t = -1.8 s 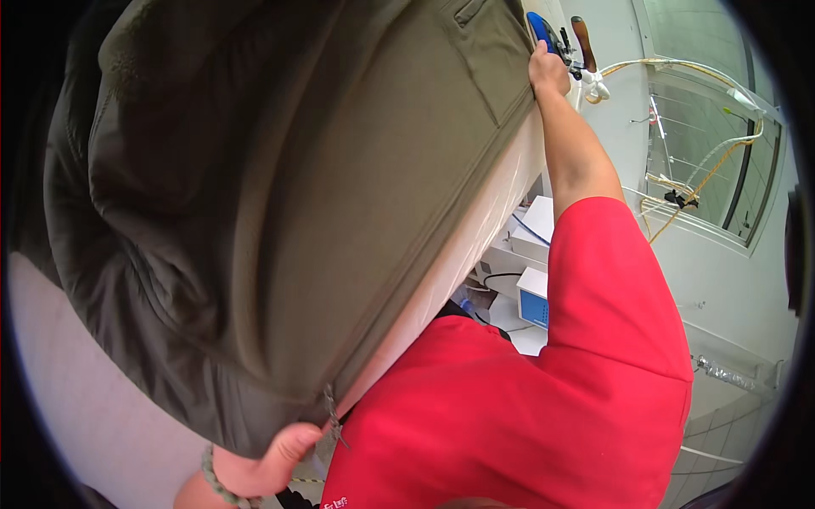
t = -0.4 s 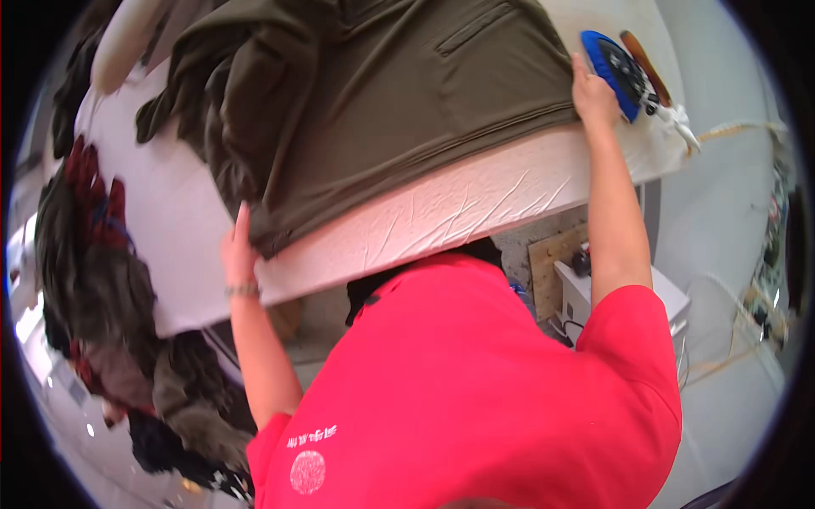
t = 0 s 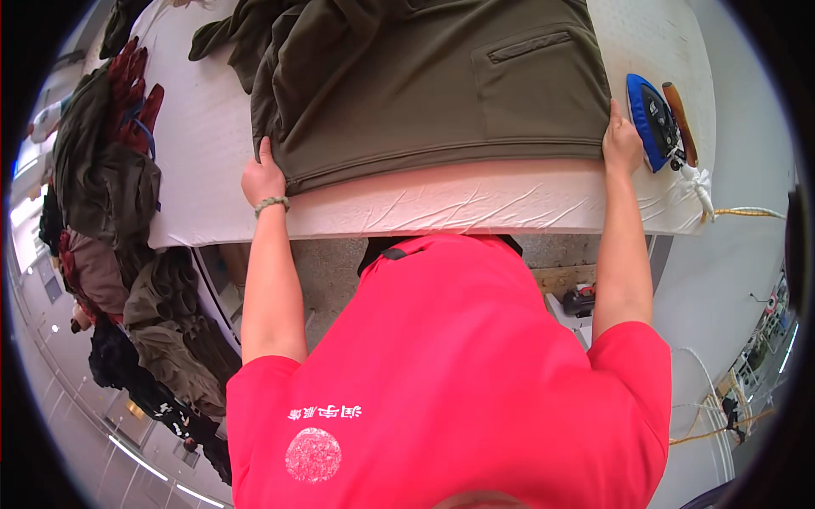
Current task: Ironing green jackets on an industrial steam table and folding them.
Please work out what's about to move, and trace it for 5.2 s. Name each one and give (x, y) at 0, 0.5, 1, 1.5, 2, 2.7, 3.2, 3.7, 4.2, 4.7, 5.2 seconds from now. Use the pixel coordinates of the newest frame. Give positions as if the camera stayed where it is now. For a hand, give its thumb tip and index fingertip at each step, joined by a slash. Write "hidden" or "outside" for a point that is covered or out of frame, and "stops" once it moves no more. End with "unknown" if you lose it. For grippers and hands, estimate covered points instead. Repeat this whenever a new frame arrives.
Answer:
olive green jacket: (414, 76) (425, 86) (419, 91) (409, 82) (400, 79) (408, 71) (415, 55) (409, 13) (413, 51) (404, 61) (391, 80)
blue steam iron with wooden handle: (657, 121) (657, 121) (657, 121) (657, 121) (657, 121) (657, 121) (657, 121) (657, 121) (648, 112) (647, 122) (625, 124)
left hand: (263, 139)/(263, 166) (269, 137)/(269, 161) (258, 137)/(259, 161) (259, 126)/(259, 145) (256, 134)/(259, 143) (252, 135)/(254, 146) (255, 157)/(266, 167) (276, 155)/(282, 166) (268, 166)/(276, 174) (261, 166)/(275, 162) (266, 166)/(282, 161)
right hand: (610, 101)/(612, 124) (616, 101)/(618, 127) (623, 102)/(621, 127) (610, 97)/(612, 118) (615, 101)/(615, 124) (613, 99)/(610, 120) (595, 107)/(602, 128) (594, 115)/(606, 128) (664, 110)/(687, 102) (659, 117)/(667, 116) (645, 124)/(654, 136)

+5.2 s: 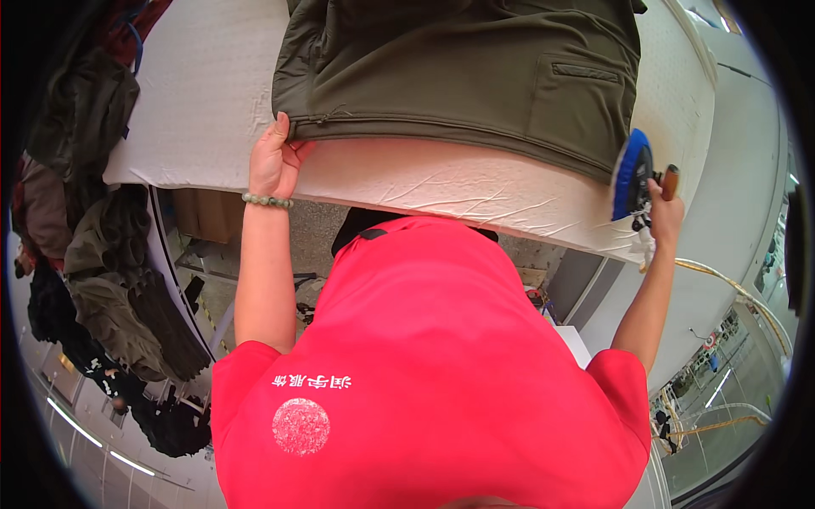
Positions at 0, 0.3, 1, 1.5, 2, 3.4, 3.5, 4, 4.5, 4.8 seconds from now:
olive green jacket: (452, 64) (441, 54) (464, 57) (475, 65) (478, 63) hidden (745, 312) (467, 83) (456, 108) (450, 110)
blue steam iron with wooden handle: (639, 178) (448, 133) (646, 185) (665, 204) (665, 204) (665, 204) (665, 204) (665, 204) (653, 201) (646, 202)
left hand: (279, 113)/(297, 112) (284, 113)/(304, 113) (277, 123)/(287, 118) (268, 114)/(277, 107) (275, 135)/(285, 135) unknown
right hand: (650, 180)/(652, 190) (484, 145)/(488, 119) (654, 182)/(659, 192) (611, 162)/(600, 176) (610, 199)/(601, 215) unknown

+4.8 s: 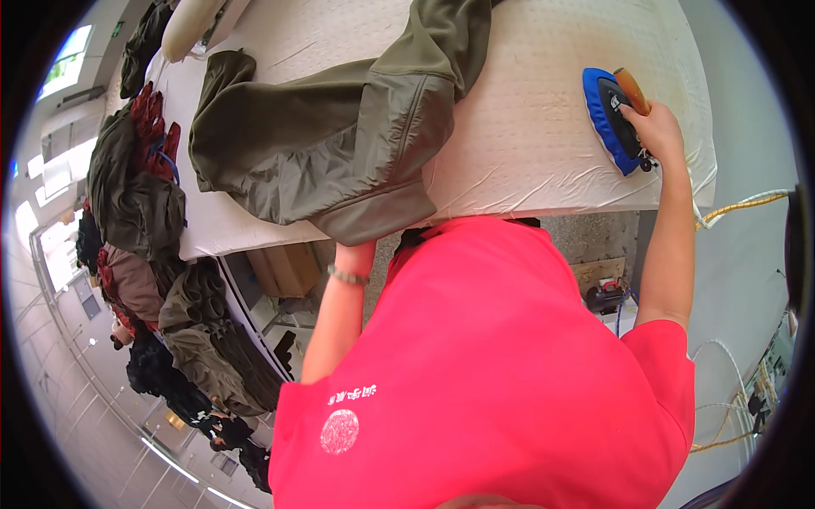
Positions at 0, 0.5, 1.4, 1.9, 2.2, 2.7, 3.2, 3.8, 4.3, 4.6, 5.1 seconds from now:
olive green jacket: (350, 140) (316, 144) (355, 140) (296, 152) (310, 221) (229, 50) (336, 83) (363, 109) (369, 101) (361, 106) (309, 142)
blue steam iron with wooden handle: (614, 117) (401, 133) (481, 137) (481, 137) (481, 137) (481, 137) (481, 137) (481, 137) (504, 109) (560, 101) (328, 111)
left hand: (360, 201)/(367, 182) (332, 179)/(346, 162) (269, 206)/(288, 197) (226, 248)/(230, 228) (180, 293)/(174, 272) (133, 184)/(134, 182) (263, 207)/(267, 200) (271, 248)/(278, 240) (257, 206)/(283, 203) (249, 202)/(262, 196) (239, 214)/(259, 190)
right hand: (625, 108)/(635, 114) (458, 132)/(454, 99) (451, 79)/(475, 99) (669, 35)/(635, 13) unknown

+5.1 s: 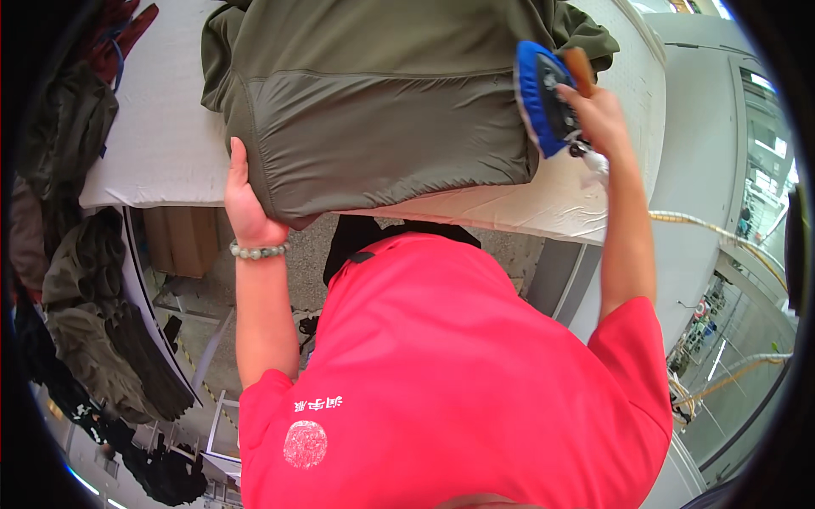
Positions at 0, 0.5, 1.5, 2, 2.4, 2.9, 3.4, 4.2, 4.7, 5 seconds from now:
olive green jacket: (388, 89) (354, 92) (311, 107) (390, 90) (413, 88) (464, 67) (455, 115) (423, 117) (435, 120) (392, 120)
blue steam iron with wooden handle: (550, 98) (452, 102) (307, 84) (514, 142) (602, 159) (623, 169) (623, 169) (605, 165) (629, 168) (535, 111)
left hand: (234, 143)/(275, 120) (229, 144)/(275, 122) (212, 143)/(254, 118) (193, 143)/(226, 116) (220, 196)/(236, 170) (194, 154)/(191, 149) (236, 219)/(235, 217) (253, 209)/(249, 207) (269, 206)/(269, 199) (253, 219)/(261, 202)
right hand: (559, 87)/(567, 99) (496, 99)/(511, 106) (364, 86)/(390, 59) (525, 139)/(540, 130) (603, 155)/(608, 161) (590, 105)/(587, 125) (568, 199)/(570, 215) (611, 163)/(622, 159) (644, 158)/(643, 162) (558, 114)/(560, 87)

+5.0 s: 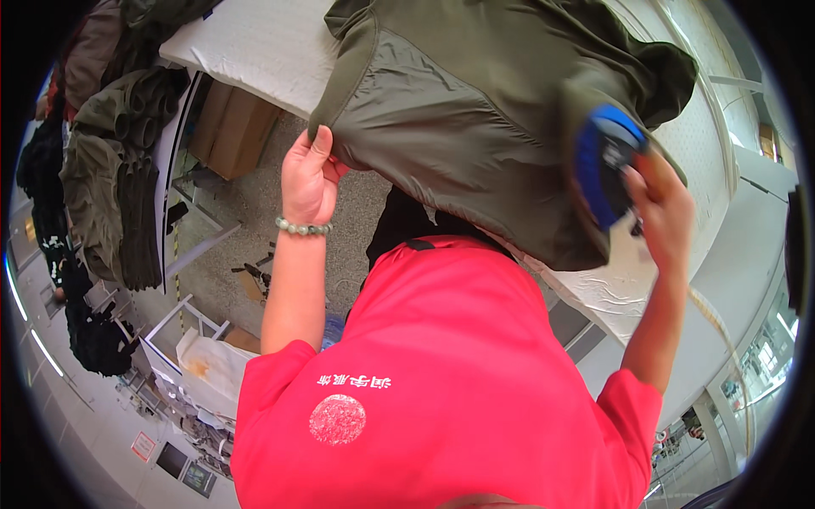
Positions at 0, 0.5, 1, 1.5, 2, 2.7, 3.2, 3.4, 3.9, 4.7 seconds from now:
olive green jacket: (490, 108) (478, 43) (482, 80) (480, 54) (499, 49) (510, 96) (463, 83) (486, 32) (495, 93) (516, 105)
blue steam iron with wooden handle: (614, 163) (453, 91) (641, 234) (642, 248) (642, 248) (632, 260) (523, 104) (415, 96) (614, 238) (635, 256)
left hand: (322, 126)/(337, 118) (319, 136)/(334, 125) (317, 131)/(332, 123) (330, 120)/(344, 111) (321, 120)/(340, 111) (326, 129)/(338, 121) (329, 141)/(343, 132) (329, 144)/(344, 133) (332, 142)/(344, 135) (341, 159)/(351, 168)
right hand: (631, 177)/(642, 157) (487, 92)/(494, 65) (648, 237)/(649, 244) (522, 97)/(529, 52) (687, 185)/(698, 176) (640, 272)/(642, 276) (548, 97)/(558, 83) (442, 80)/(451, 65) (627, 240)/(635, 225) (645, 255)/(651, 255)

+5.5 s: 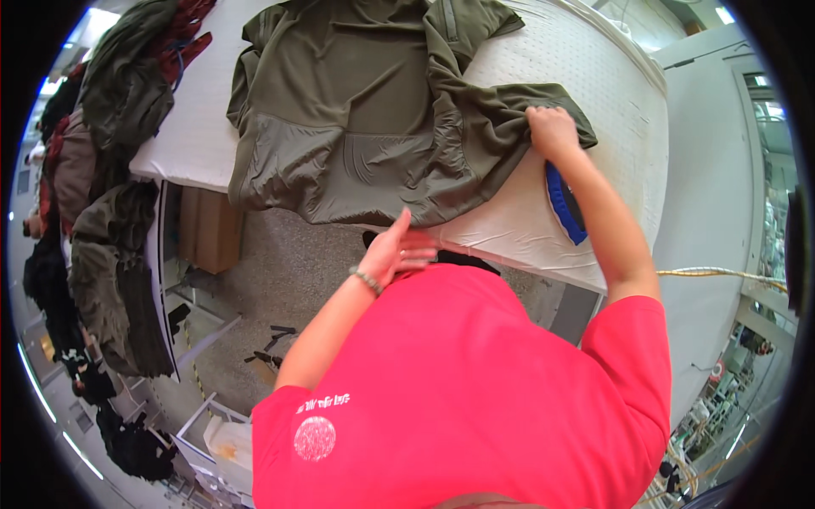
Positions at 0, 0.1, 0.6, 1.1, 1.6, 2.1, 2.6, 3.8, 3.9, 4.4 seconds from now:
olive green jacket: (376, 108) (380, 106) (405, 154) (394, 174) (412, 184) (413, 185) (399, 197) (328, 128) (328, 122) (285, 125)
blue steam iron with wooden handle: (565, 204) (565, 204) (565, 204) (565, 204) (565, 204) (574, 194) (420, 188) (593, 195) stops
left hand: (413, 222)/(428, 233) (407, 190)/(421, 198) (288, 207)/(302, 190) (347, 253)/(359, 249) (390, 253)/(403, 257) (375, 259)/(379, 254) (359, 282)/(371, 269) (443, 173)/(454, 172) (445, 205)/(441, 206) outside
right hand: (539, 127)/(535, 119) (560, 102)/(554, 96) (527, 258)/(514, 243) (464, 176)/(478, 167) (537, 161)/(541, 139) (584, 183)/(593, 179) (444, 167)/(438, 142) (506, 195)/(446, 202) (506, 147)/(453, 150) (442, 56)/(417, 65)

